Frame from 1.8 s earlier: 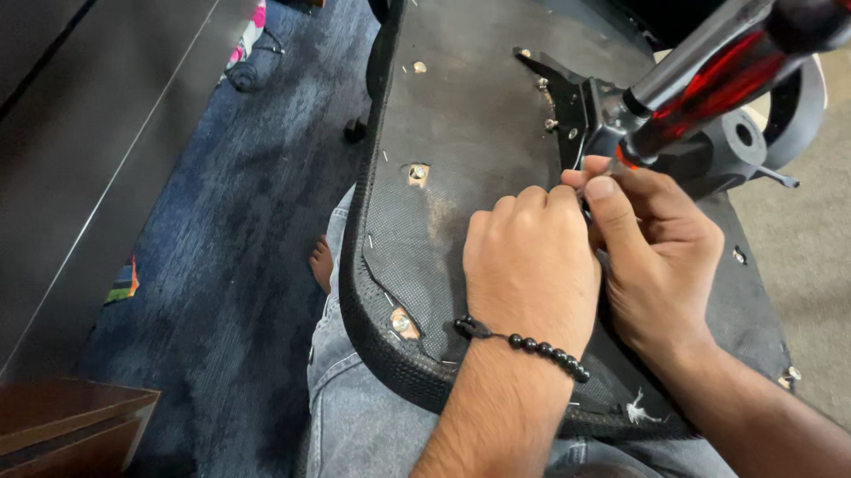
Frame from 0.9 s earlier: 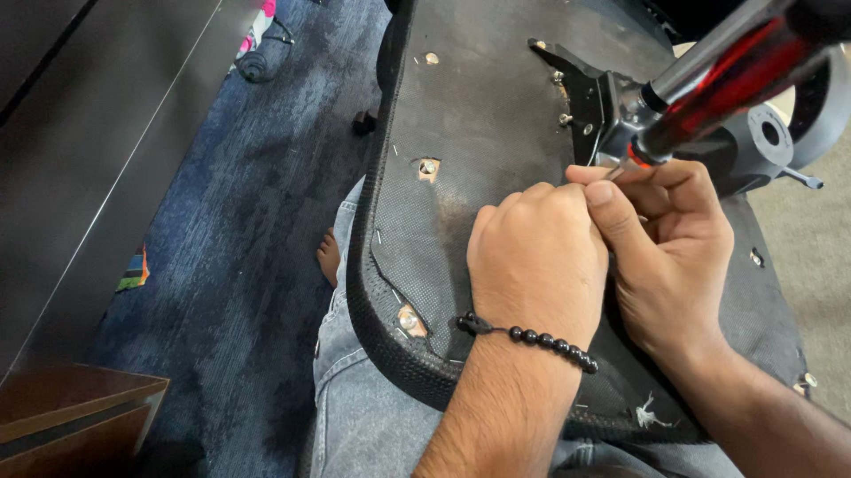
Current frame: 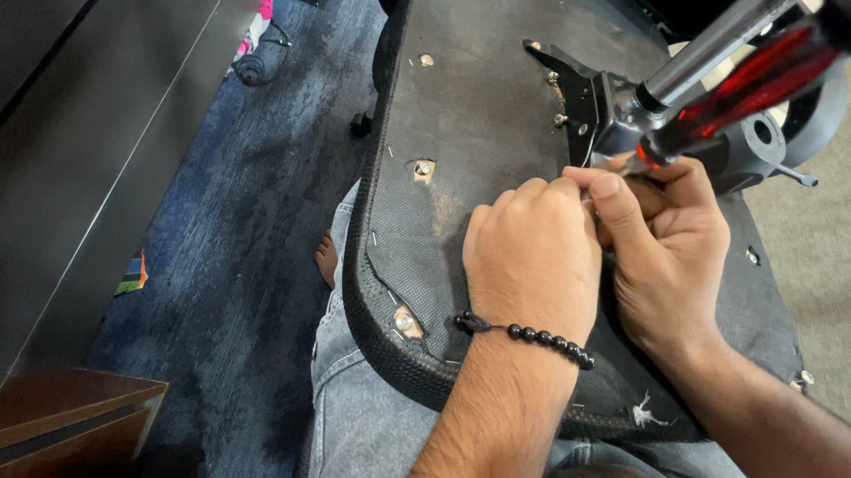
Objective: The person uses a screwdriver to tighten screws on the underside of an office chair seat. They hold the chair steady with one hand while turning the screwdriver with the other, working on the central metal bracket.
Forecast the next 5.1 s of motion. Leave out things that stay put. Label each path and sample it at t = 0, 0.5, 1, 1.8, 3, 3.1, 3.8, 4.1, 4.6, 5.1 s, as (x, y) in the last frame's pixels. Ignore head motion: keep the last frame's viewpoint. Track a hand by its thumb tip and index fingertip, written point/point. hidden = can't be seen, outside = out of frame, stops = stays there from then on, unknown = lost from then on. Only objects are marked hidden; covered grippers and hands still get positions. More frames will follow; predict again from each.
red and black screwdriver: (702, 114) (699, 109) (708, 126) (699, 117) (678, 128) (674, 124) (695, 114) (697, 110) (741, 129) (673, 173)
left hand: (590, 200)/(575, 212) (593, 193)/(576, 205) (590, 200)/(573, 210) (588, 197)/(582, 198) (578, 207)/(579, 176) (578, 201)/(578, 182) (579, 206)/(579, 212) (583, 201)/(593, 197) (594, 214)/(587, 222) (578, 205)/(575, 217)
right hand: (614, 185)/(623, 171) (617, 188)/(601, 173) (609, 190)/(616, 176) (616, 179)/(614, 168) (611, 181)/(594, 174) (608, 181)/(593, 175) (606, 183)/(591, 176) (601, 193)/(612, 195) (628, 190)/(602, 165) (604, 190)/(607, 206)

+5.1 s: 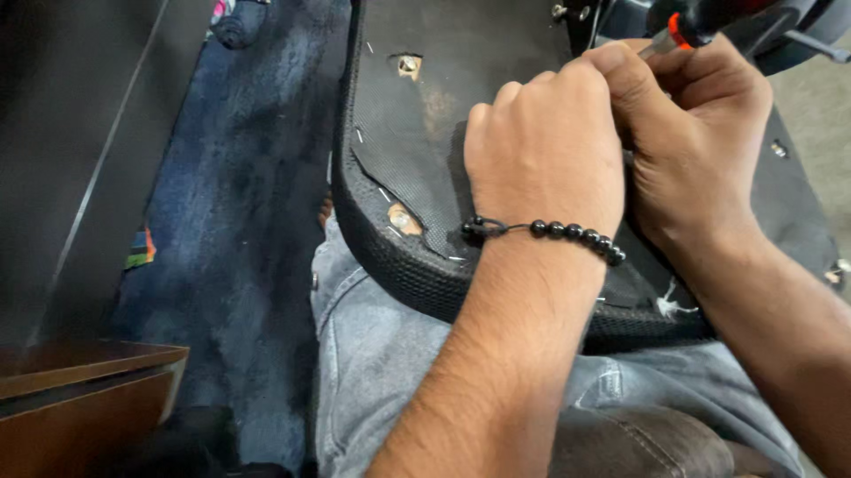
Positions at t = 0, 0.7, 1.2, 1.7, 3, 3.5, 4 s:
red and black screwdriver: (699, 19) (681, 23) (681, 30) (697, 33) outside (728, 9) (711, 10)
left hand: (589, 91)/(585, 112) (597, 88)/(583, 99) (592, 90)/(587, 106) (592, 96)/(587, 100) (602, 78)/(594, 92) (601, 90)/(594, 111) (604, 93)/(593, 106)
right hand: (618, 58)/(623, 80) (640, 62)/(611, 61) (610, 65)/(599, 97) (630, 67)/(596, 71) (632, 60)/(626, 48) (618, 58)/(633, 73) (632, 47)/(629, 61)

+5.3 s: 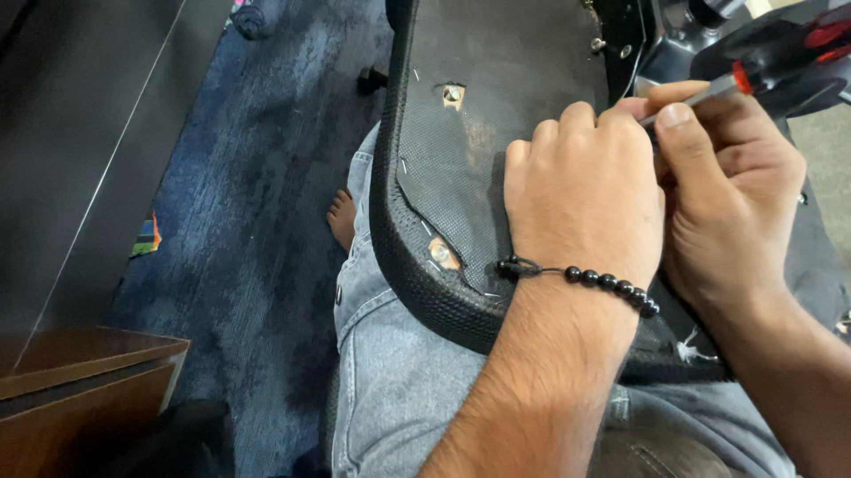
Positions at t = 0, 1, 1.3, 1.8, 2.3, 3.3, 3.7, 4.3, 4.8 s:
red and black screwdriver: (769, 66) outside (822, 24) (793, 44) (770, 39) (768, 49) (762, 54) (735, 42) (743, 31)
left hand: (640, 144)/(628, 133) (644, 130)/(632, 141) (653, 121)/(638, 128) (643, 119)/(621, 133) (658, 113)/(647, 120) (648, 121)/(636, 121) (639, 115)/(630, 111) (642, 116)/(622, 123) (641, 107)/(619, 116)
right hand: (673, 113)/(655, 107) (685, 115)/(663, 92) (677, 118)/(653, 106) (686, 108)/(689, 118) (672, 103)/(677, 105) (677, 119)/(684, 119) (682, 119)/(675, 121) (660, 119)/(655, 99) (663, 98)/(664, 100)

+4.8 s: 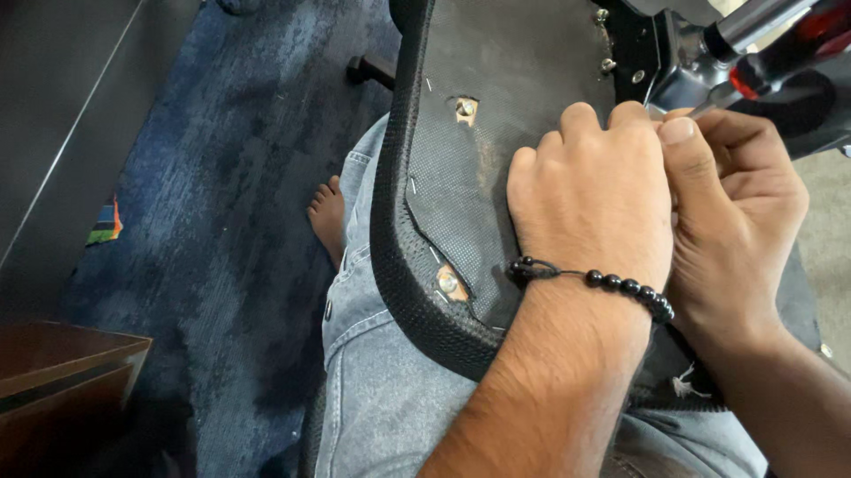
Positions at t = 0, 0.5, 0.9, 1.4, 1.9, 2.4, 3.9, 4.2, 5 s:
red and black screwdriver: (771, 64) (814, 56) (823, 37) (820, 69) (798, 89) (783, 68) (812, 68) (804, 60) (809, 68)
left hand: (657, 130)/(633, 137) (668, 117)/(645, 130) (689, 130)/(675, 133) (692, 137)/(644, 144) (677, 137)/(642, 153) (665, 138)/(643, 155) (675, 142)/(645, 140) (671, 140)/(642, 136) (675, 143)/(646, 131)
right hand: (682, 124)/(682, 126) (701, 125)/(680, 128) (700, 138)/(700, 111) (713, 127)/(710, 125) (697, 126)/(708, 117) (703, 120)/(696, 102) (714, 119)/(718, 107) (721, 115)/(693, 107) (713, 114)/(694, 102)

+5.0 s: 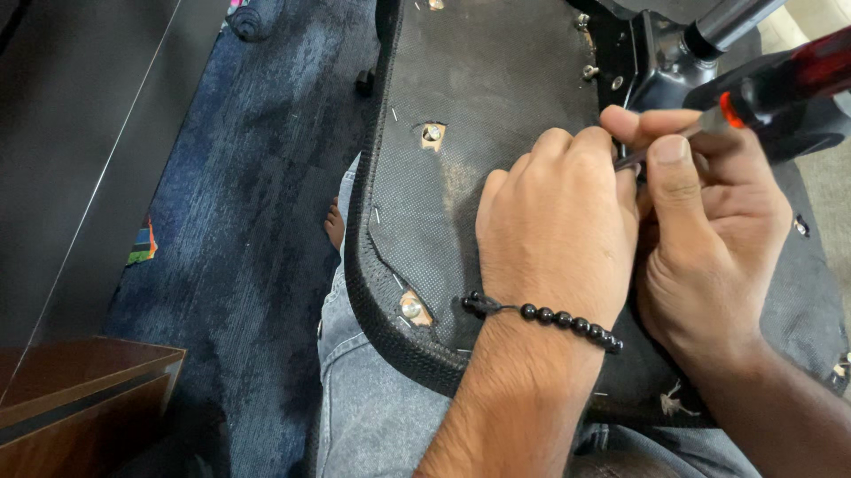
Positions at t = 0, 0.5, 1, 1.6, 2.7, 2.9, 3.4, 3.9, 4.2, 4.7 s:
red and black screwdriver: (769, 90) (763, 80) (746, 78) (740, 76) (755, 72) (751, 76) (759, 74) (784, 77) (812, 82) (814, 55)
left hand: (635, 171)/(608, 157) (628, 167)/(600, 167) (630, 162)/(608, 150) (623, 167)/(611, 179) (620, 170)/(606, 177) (617, 165)/(599, 179) (621, 186)/(604, 182) (622, 185)/(611, 180) (623, 176)/(605, 185) (630, 175)/(605, 186)
right hand: (671, 142)/(653, 127) (661, 149)/(664, 113) (657, 156)/(636, 131) (646, 159)/(639, 129) (662, 138)/(654, 127) (650, 153)/(660, 147) (663, 153)/(651, 143) (662, 150)/(640, 122) (653, 150)/(664, 155) (665, 155)/(644, 143)

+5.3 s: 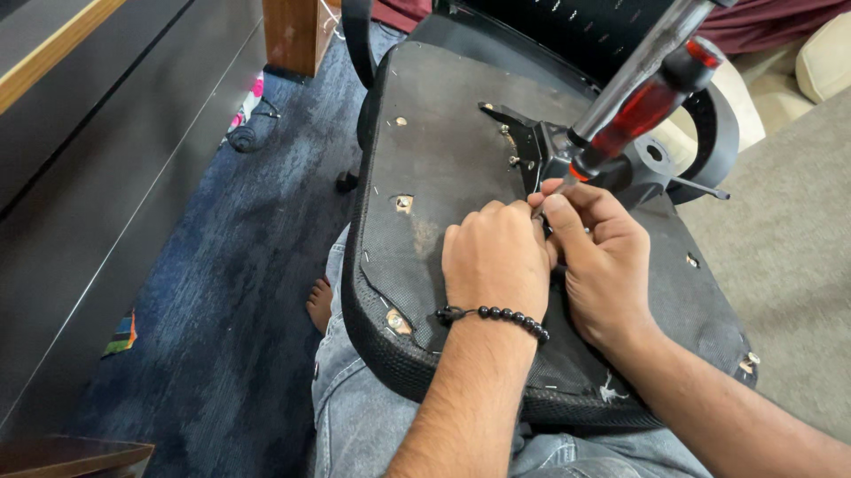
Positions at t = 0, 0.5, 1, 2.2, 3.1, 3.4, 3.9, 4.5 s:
red and black screwdriver: (622, 130) (626, 144) (622, 158) (561, 180) (602, 137) (599, 140) (584, 143) (584, 143)
right hand: (557, 201)/(546, 191) (553, 204)/(544, 189) (551, 204)/(547, 188) (534, 202)/(527, 204) (550, 196)/(538, 189) stops

